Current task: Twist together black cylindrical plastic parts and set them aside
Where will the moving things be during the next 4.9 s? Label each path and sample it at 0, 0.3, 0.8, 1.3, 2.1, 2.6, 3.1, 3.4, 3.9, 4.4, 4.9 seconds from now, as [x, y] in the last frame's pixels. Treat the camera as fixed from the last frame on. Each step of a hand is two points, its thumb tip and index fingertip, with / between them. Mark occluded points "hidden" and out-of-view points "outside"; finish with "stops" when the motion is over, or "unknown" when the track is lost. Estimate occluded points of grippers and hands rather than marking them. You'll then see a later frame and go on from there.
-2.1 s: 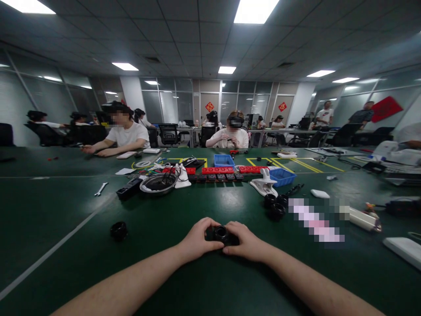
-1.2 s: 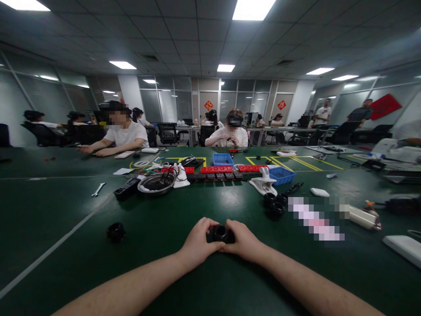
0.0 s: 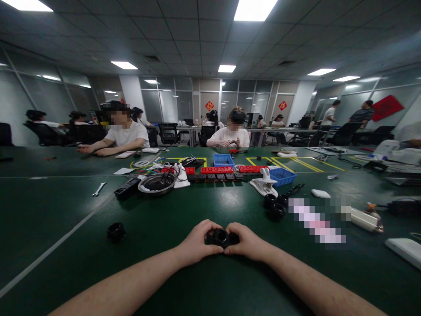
right hand: [226, 253]/[228, 240] [219, 251]/[229, 240] [223, 253]/[221, 223] [227, 254]/[224, 241] [227, 256]/[222, 241] [225, 255]/[228, 241] [221, 254]/[220, 232] [225, 253]/[222, 240] [223, 255]/[227, 239] [222, 255]/[218, 231] [228, 254]/[221, 240]

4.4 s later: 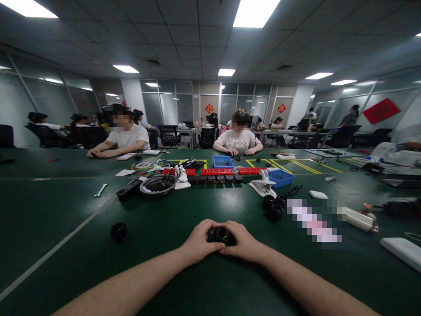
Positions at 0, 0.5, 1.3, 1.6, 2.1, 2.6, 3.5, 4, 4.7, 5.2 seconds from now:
right hand: [221, 253]/[218, 230] [227, 252]/[221, 239] [221, 258]/[220, 236] [227, 254]/[221, 241] [222, 252]/[227, 240] [223, 255]/[219, 238] [219, 248]/[226, 238] [224, 252]/[220, 239] [218, 251]/[226, 239] [223, 254]/[219, 238]

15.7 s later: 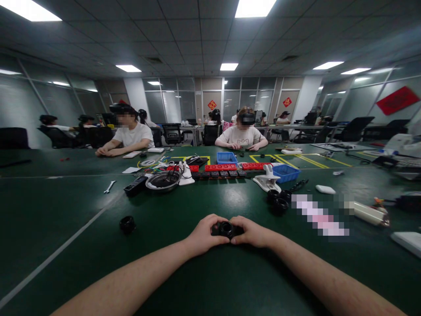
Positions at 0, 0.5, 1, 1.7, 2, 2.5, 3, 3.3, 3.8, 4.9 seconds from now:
right hand: [232, 243]/[229, 234] [221, 243]/[224, 225] [230, 243]/[226, 234] [224, 248]/[224, 228] [230, 246]/[225, 233] [229, 247]/[228, 234] [223, 245]/[226, 226] [229, 244]/[225, 231] [226, 243]/[229, 232] [227, 244]/[230, 233]

